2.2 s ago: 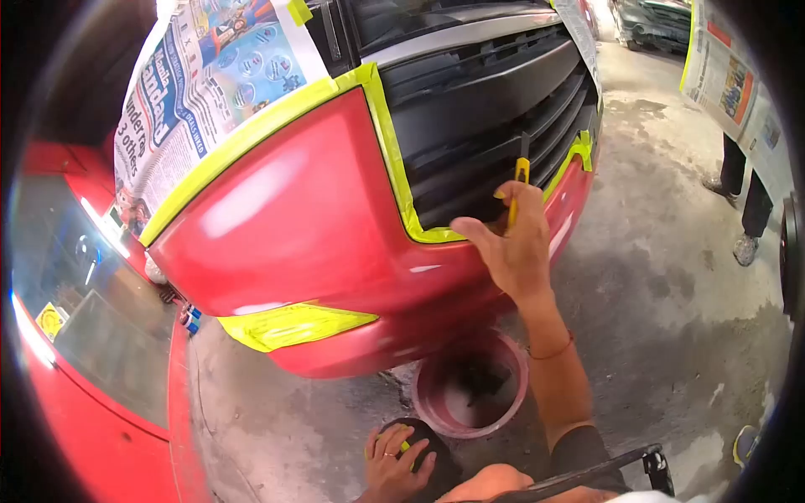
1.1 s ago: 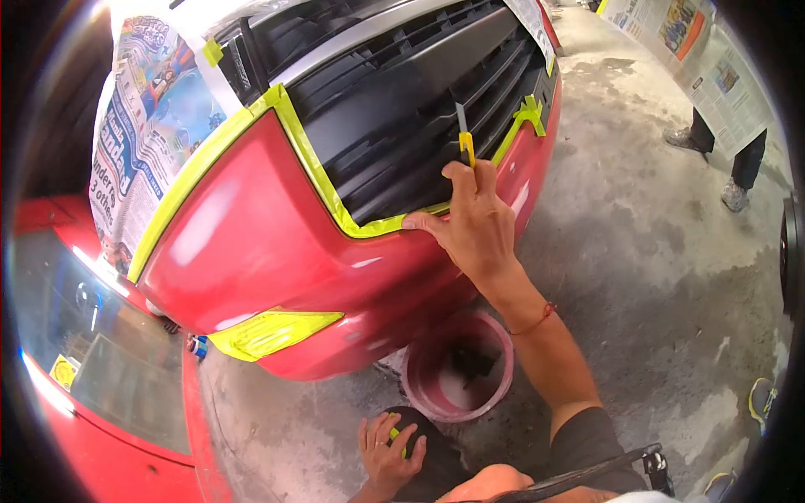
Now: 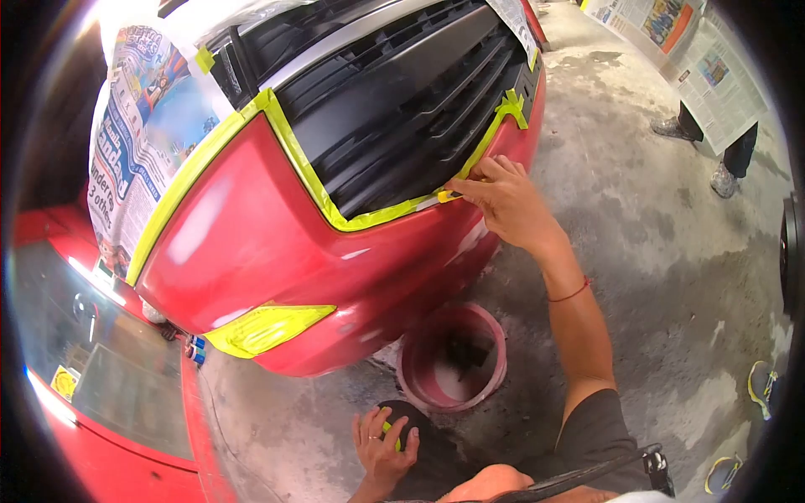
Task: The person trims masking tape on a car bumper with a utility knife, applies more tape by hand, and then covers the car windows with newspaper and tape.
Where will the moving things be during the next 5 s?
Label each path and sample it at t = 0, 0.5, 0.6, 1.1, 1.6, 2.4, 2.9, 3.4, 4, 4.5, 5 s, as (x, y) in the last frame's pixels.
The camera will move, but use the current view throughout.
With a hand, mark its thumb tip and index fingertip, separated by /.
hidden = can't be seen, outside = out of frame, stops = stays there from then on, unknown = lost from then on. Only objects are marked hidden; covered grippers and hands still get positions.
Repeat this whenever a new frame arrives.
yellow utility knife: (459, 192) (454, 194) (455, 193) (456, 192) (455, 192) (498, 158) (514, 149) (522, 137) (570, 130) (639, 117) (627, 130)
left hand: (413, 432)/(405, 423) (415, 430)/(405, 421) (415, 430)/(407, 421) (415, 430)/(407, 420) (415, 430)/(407, 421) (397, 438)/(391, 408) (422, 443)/(412, 423) (408, 230)/(419, 215) (405, 223)/(416, 214) (341, 251)/(352, 253) (421, 426)/(405, 404)
right hand: (475, 196)/(453, 188) (469, 199)/(441, 192) (470, 198)/(443, 190) (471, 199)/(444, 188) (468, 199)/(444, 189) (498, 168)/(500, 152) (513, 160)/(517, 142) (525, 149)/(526, 128) (567, 138)/(571, 124) (626, 131)/(617, 125) (626, 129)/(615, 117)

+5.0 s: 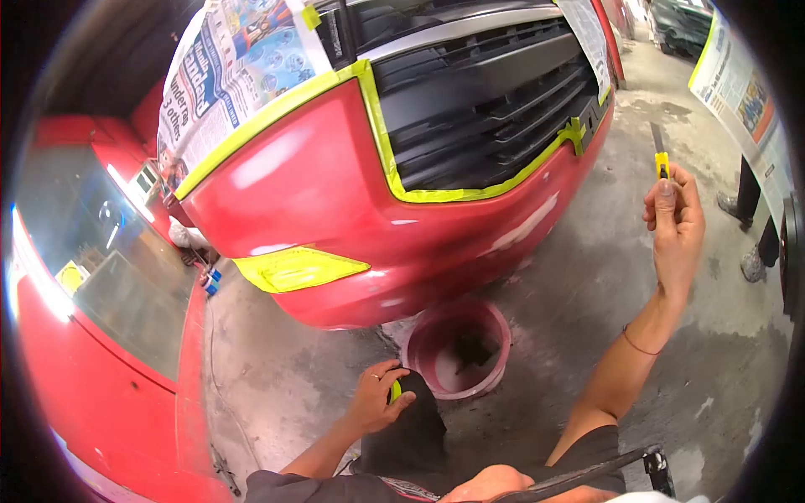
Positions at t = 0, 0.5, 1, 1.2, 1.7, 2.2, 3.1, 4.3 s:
yellow utility knife: (664, 180) (615, 179) (458, 222) (455, 220) (452, 217) (457, 216) (446, 217) (485, 217)
roll of yellow-green masking tape: (394, 392) (385, 394) (379, 390) (376, 390) (379, 389) (381, 388) (384, 388) hidden
right hand: (662, 178)/(657, 166) (606, 181)/(609, 176) (466, 233)/(451, 210) (462, 230)/(448, 209) (460, 228)/(445, 205) (468, 230)/(454, 204) (460, 239)/(442, 210) (493, 227)/(482, 209)

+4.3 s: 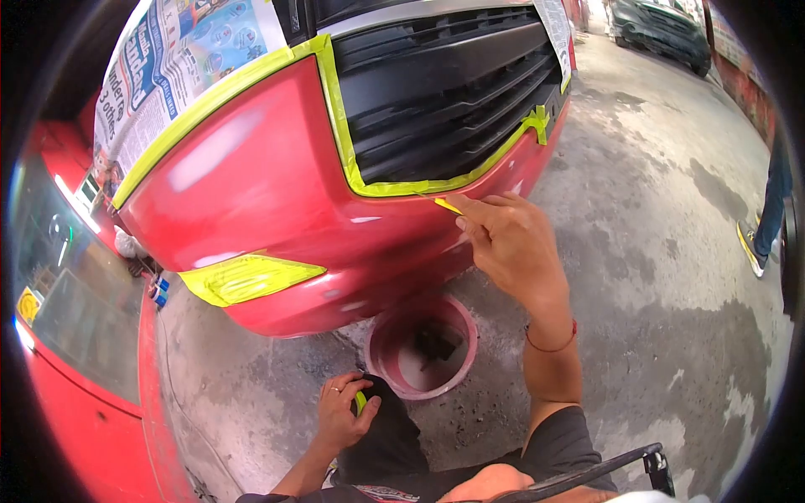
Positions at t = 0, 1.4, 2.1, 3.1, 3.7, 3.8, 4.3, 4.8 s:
yellow utility knife: (459, 211) (500, 149) (403, 216) (404, 215) (426, 214) (432, 215) (534, 160) (534, 201)
roll of yellow-green masking tape: hidden (353, 403) (350, 406) (351, 405) (350, 406) (350, 405) (340, 407) (330, 423)
right hand: (469, 222)/(455, 203) (456, 185)/(487, 167) (422, 232)/(401, 201) (416, 237)/(400, 206) (440, 236)/(425, 206) (443, 231)/(428, 206) (528, 188)/(523, 167) (488, 193)/(496, 164)

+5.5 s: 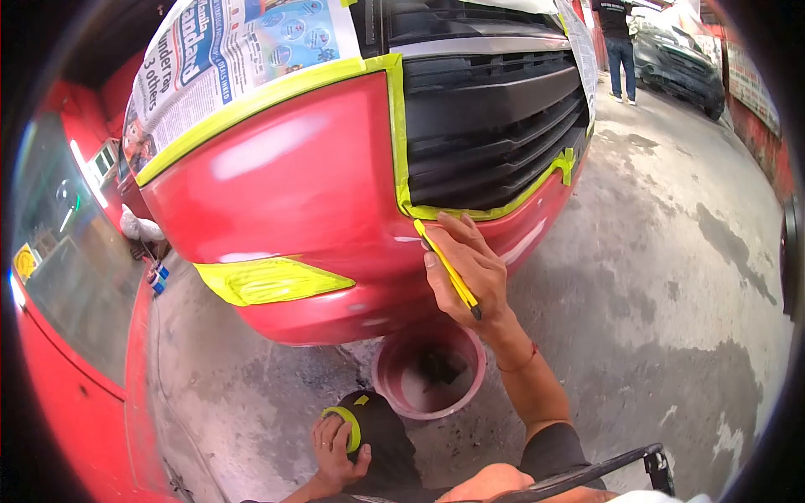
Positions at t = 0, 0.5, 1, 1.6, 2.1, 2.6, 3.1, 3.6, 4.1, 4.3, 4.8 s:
right hand: (431, 257)/(429, 231) (428, 259)/(425, 235) (422, 263)/(421, 239) (415, 248)/(415, 222) (419, 253)/(421, 227) (425, 252)/(428, 226) (424, 252)/(424, 225) (426, 252)/(427, 222) (421, 248)/(425, 224) stops

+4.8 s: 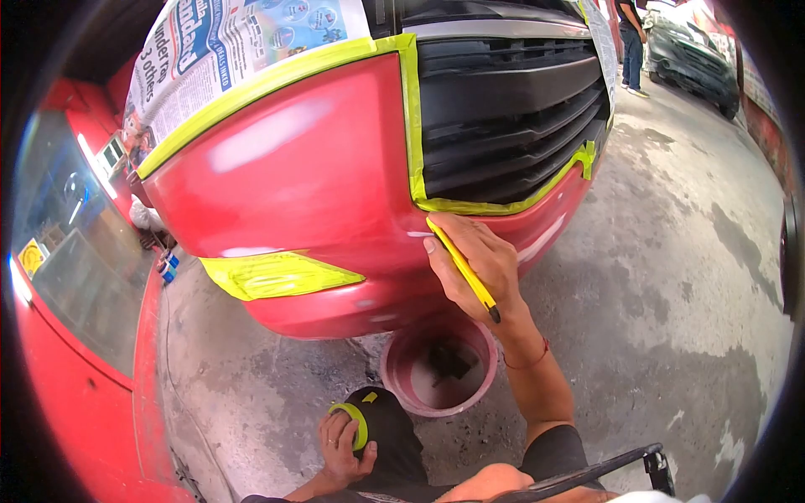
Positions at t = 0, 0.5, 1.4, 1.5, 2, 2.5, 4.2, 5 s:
yellow utility knife: (460, 264) (455, 261) (454, 269) (456, 268) (556, 278) (394, 332) (388, 336) (386, 335)
right hand: (433, 243)/(437, 218) (427, 239)/(432, 213) (431, 242)/(436, 219) (430, 241)/(435, 219) (526, 260)/(518, 240) (380, 316)/(379, 304) (375, 316)/(372, 305) (375, 313)/(372, 303)

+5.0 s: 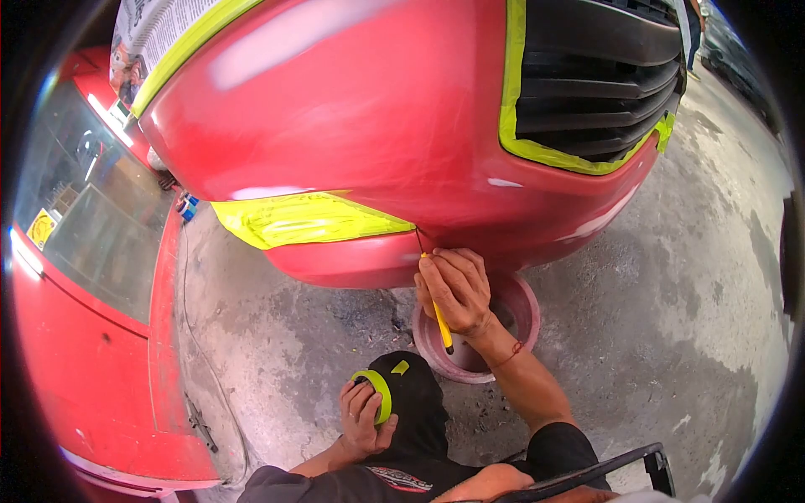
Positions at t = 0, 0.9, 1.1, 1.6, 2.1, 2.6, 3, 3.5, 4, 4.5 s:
yellow utility knife: (436, 302) (626, 317) (572, 294) (447, 293) (447, 285) (452, 278) (459, 280) (451, 274) (454, 270) (437, 286)
roll of yellow-green masking tape: (371, 396) (327, 399) (238, 366) (331, 292) (337, 289) (335, 290) (336, 289) (336, 289) (337, 289) (334, 371)
left hand: (392, 418)/(379, 396) (344, 410)/(318, 388) (287, 370)/(260, 337) (389, 275)/(374, 243) (402, 268)/(387, 235) stops
right hand: (423, 273)/(423, 262) (595, 285)/(615, 255) (540, 282)/(551, 252) (423, 286)/(416, 266) (420, 275)/(415, 255) (422, 272)/(419, 252) (428, 275)/(426, 254) (419, 268)/(419, 247) (425, 264)/(424, 246) (409, 282)/(407, 265)

